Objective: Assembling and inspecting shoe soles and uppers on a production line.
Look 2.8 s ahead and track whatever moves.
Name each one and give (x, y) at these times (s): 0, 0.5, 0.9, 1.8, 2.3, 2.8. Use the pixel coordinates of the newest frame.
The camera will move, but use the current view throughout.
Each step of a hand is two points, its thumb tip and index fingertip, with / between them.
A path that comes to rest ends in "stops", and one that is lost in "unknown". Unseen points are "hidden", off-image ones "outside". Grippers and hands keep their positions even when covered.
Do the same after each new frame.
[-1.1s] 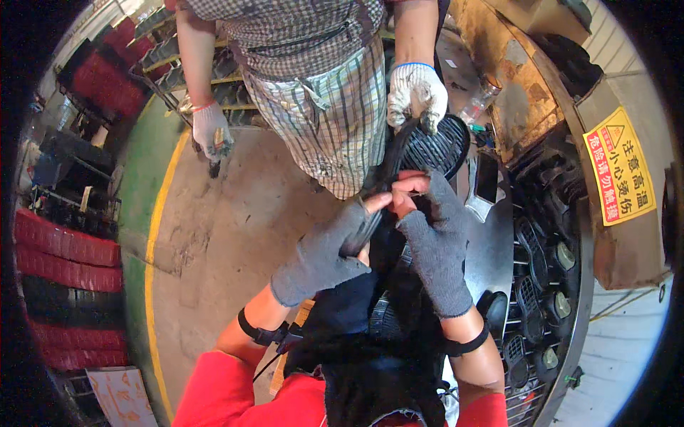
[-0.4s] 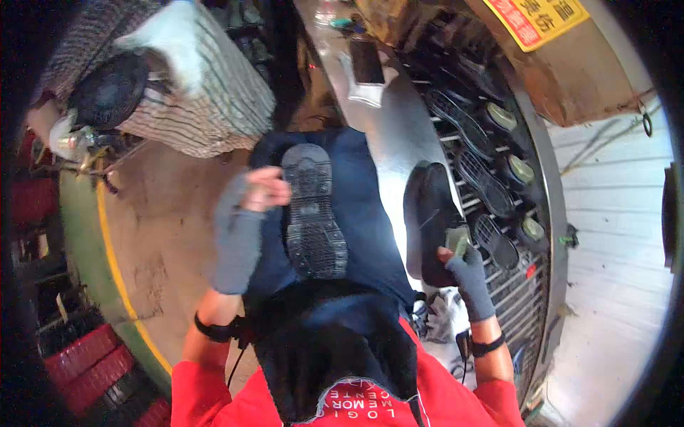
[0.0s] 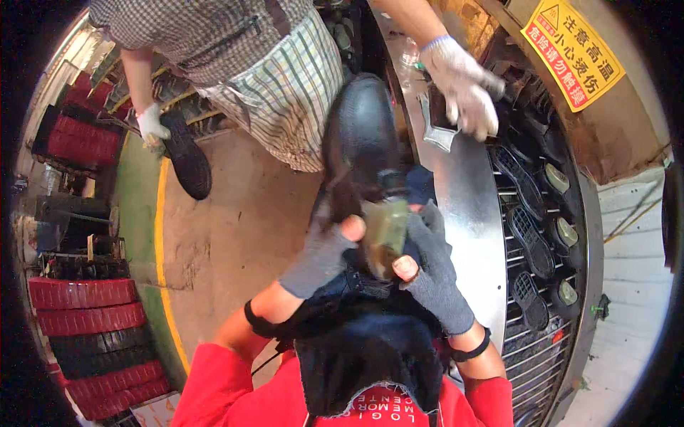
black shoe on green last: (368, 171) (306, 149) (209, 91) hidden hidden hidden
black shoe with treaded sole: (368, 238) (368, 238) (374, 229) (385, 212) (383, 202) (397, 185)
left hand: (357, 228)/(376, 192) (258, 131)/(333, 133) (342, 195)/(343, 180) (382, 209)/(380, 177) (376, 205)/(375, 164) (389, 287)/(428, 230)
right hand: (385, 258)/(400, 219) (428, 196)/(426, 192) (401, 180)/(400, 174) (395, 208)/(406, 199) (388, 199)/(392, 170) (475, 220)/(428, 226)

